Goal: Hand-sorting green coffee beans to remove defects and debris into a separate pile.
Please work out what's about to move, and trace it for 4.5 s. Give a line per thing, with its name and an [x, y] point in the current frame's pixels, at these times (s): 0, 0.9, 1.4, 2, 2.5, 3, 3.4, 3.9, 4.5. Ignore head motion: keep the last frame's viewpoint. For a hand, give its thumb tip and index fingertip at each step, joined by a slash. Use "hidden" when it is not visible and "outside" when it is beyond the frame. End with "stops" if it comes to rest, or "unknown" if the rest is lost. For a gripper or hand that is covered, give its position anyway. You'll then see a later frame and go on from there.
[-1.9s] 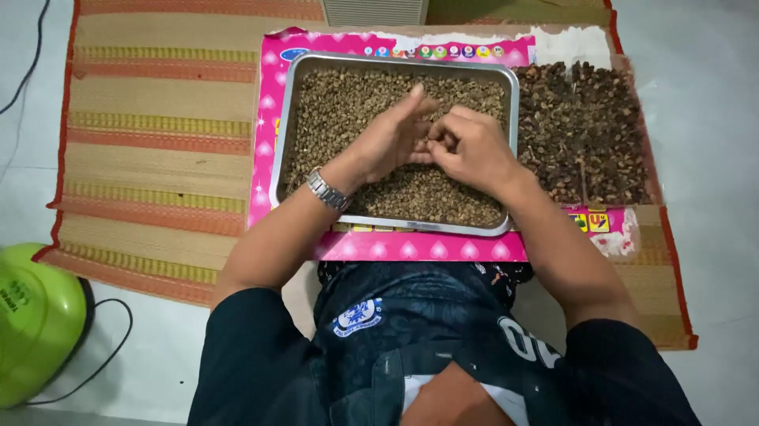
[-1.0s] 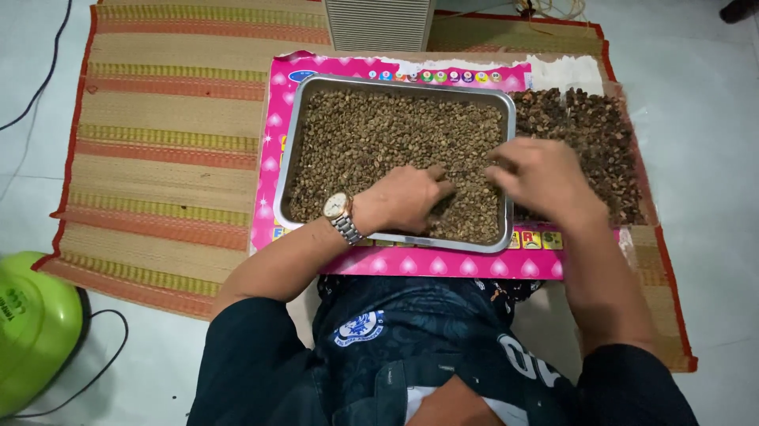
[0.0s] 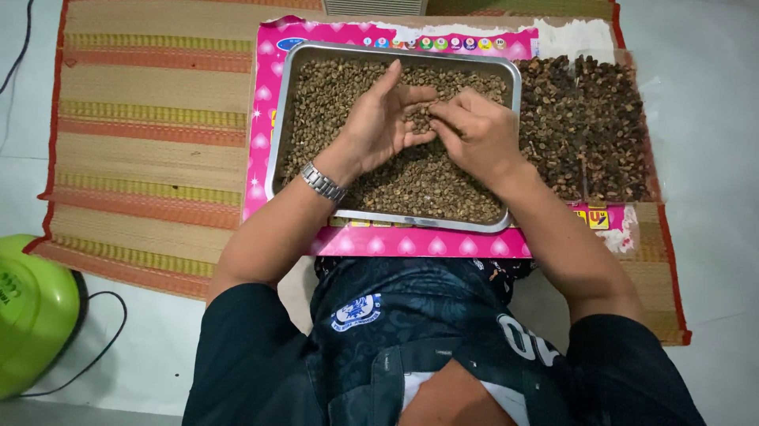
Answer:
small handful of coffee beans: [420, 120] [428, 123] [572, 100] hidden hidden hidden hidden hidden hidden
left hand: [395, 61]/[437, 90] [422, 82]/[446, 94] [375, 122]/[385, 120] [402, 107]/[393, 111] [387, 78]/[388, 85] [395, 100]/[408, 97] [372, 105]/[391, 116] [435, 187]/[406, 153] [412, 201]/[406, 184]
right hand: [439, 116]/[433, 110] [438, 123]/[440, 126] [576, 104]/[575, 92] [460, 123]/[467, 120] [480, 108]/[468, 83] [439, 135]/[427, 123] [418, 163]/[407, 152] [427, 122]/[416, 116] [408, 138]/[400, 138]

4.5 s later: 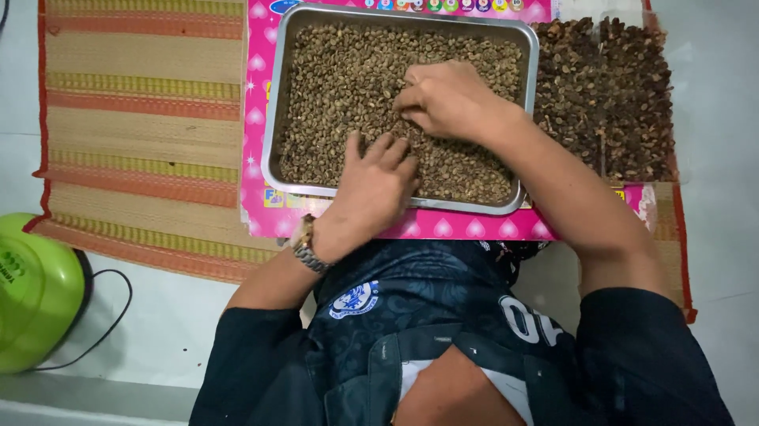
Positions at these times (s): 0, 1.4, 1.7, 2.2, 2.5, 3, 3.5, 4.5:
defective coffee bean: hidden hidden hidden hidden hidden [443, 51] [434, 68] [428, 49]
left hand: [415, 181]/[409, 162] [368, 82]/[366, 80] [365, 86]/[366, 87] [365, 92]/[366, 89] [363, 81]/[360, 78] [359, 76]/[359, 76] [364, 75]/[364, 75] [368, 22]/[426, 52]
right hand: [411, 110]/[403, 109] [402, 113]/[401, 112] [402, 110]/[403, 114] [405, 112]/[404, 109] [408, 79]/[415, 79] [446, 43]/[441, 45] [439, 68]/[437, 70] [438, 59]/[430, 44]

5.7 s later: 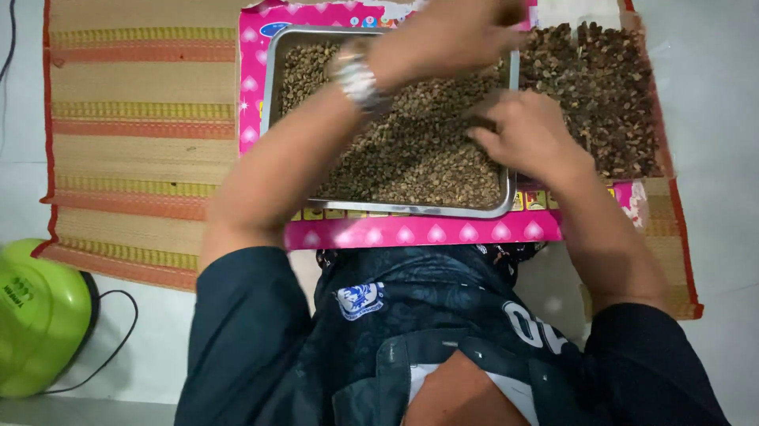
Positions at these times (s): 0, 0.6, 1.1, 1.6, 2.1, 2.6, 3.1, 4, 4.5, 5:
defective coffee bean: hidden hidden hidden [397, 85] [397, 84] [409, 82] [589, 78] hidden hidden hidden
left hand: [523, 36]/[513, 42] [372, 108]/[375, 96] [379, 99]/[378, 97] [392, 85]/[392, 90] [400, 84]/[399, 86] [400, 72]/[412, 83] [364, 38]/[371, 57] [330, 32]/[334, 30] [338, 37]/[338, 32] [338, 39]/[339, 29]
right hand: [478, 131]/[472, 118] [413, 108]/[413, 96] [406, 102]/[407, 90] [410, 92]/[405, 72] [400, 89]/[403, 80] [408, 89]/[424, 93] [600, 82]/[598, 62] [468, 54]/[463, 55] [445, 43]/[436, 41] [453, 89]/[447, 81]

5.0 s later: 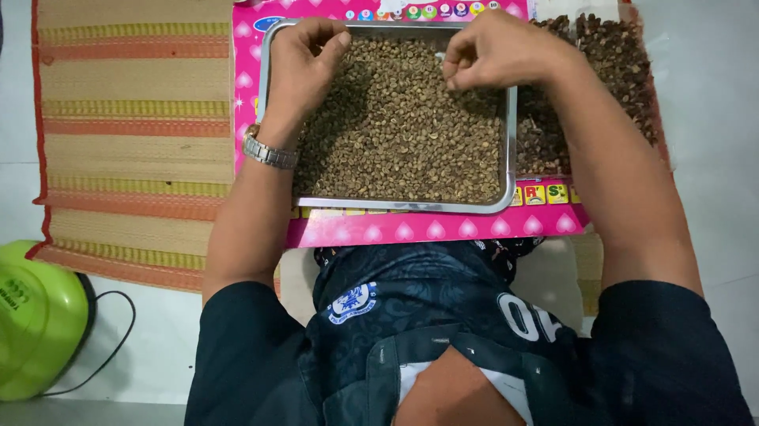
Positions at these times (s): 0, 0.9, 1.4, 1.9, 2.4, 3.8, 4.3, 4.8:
defective coffee bean: [448, 85] [457, 60] [580, 78] hidden hidden hidden hidden hidden
left hand: [345, 40]/[345, 31] [351, 42]/[353, 42] [348, 46]/[352, 44] [348, 49]/[350, 41] [348, 51]/[351, 42] [384, 110]/[389, 102] [389, 120]/[398, 114] [391, 112]/[393, 112]
right hand: [460, 89]/[453, 82] [462, 59]/[459, 57] [592, 83]/[586, 66] [431, 87]/[417, 74] [412, 93]/[401, 87] [452, 116]/[443, 114] [452, 110]/[447, 108] [445, 117]/[440, 116]

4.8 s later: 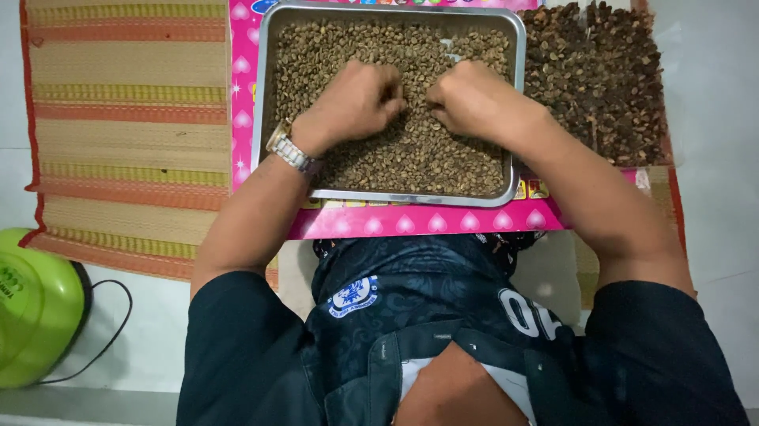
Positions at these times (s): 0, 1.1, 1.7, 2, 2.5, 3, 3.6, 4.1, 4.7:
left hand: [392, 103]/[393, 103] [380, 53]/[381, 57] [329, 109]/[348, 103] [364, 105]/[367, 99] [394, 118]/[390, 115] [409, 147]/[399, 140] [382, 112]/[387, 105] [377, 127]/[373, 124] [376, 126]/[370, 124]
right hand: [447, 109]/[441, 108] [678, 5]/[624, 19] [470, 85]/[460, 77] [446, 97]/[440, 92] [429, 100]/[443, 109] [508, 85]/[510, 86] [439, 128]/[438, 116] [400, 132]/[406, 124] [398, 130]/[403, 125]

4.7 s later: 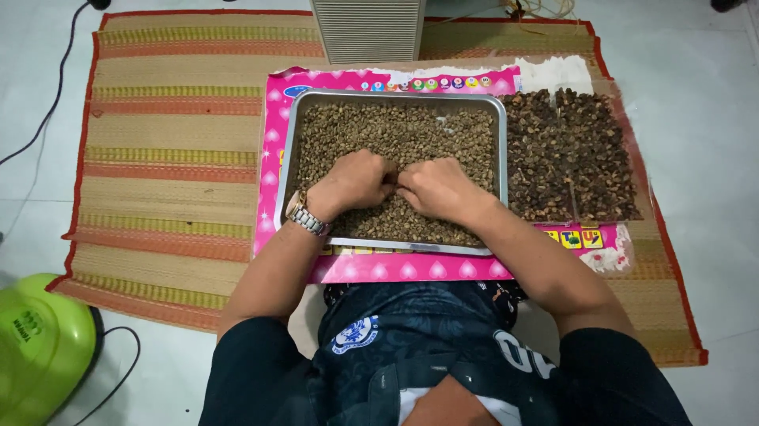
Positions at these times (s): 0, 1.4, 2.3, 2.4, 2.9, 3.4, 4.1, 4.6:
left hand: [385, 188]/[381, 185] [340, 134]/[349, 131] [405, 121]/[412, 113] [408, 133]/[411, 125] [403, 128]/[404, 124] [399, 138]/[409, 135] [411, 162]/[421, 161] [414, 134]/[410, 137]
right hand: [405, 192]/[410, 187] [445, 140]/[434, 132] [479, 107]/[472, 101] [502, 103]/[494, 91] [447, 155]/[435, 144] [471, 152]/[465, 140] [449, 159]/[441, 154] [444, 157]/[435, 159]

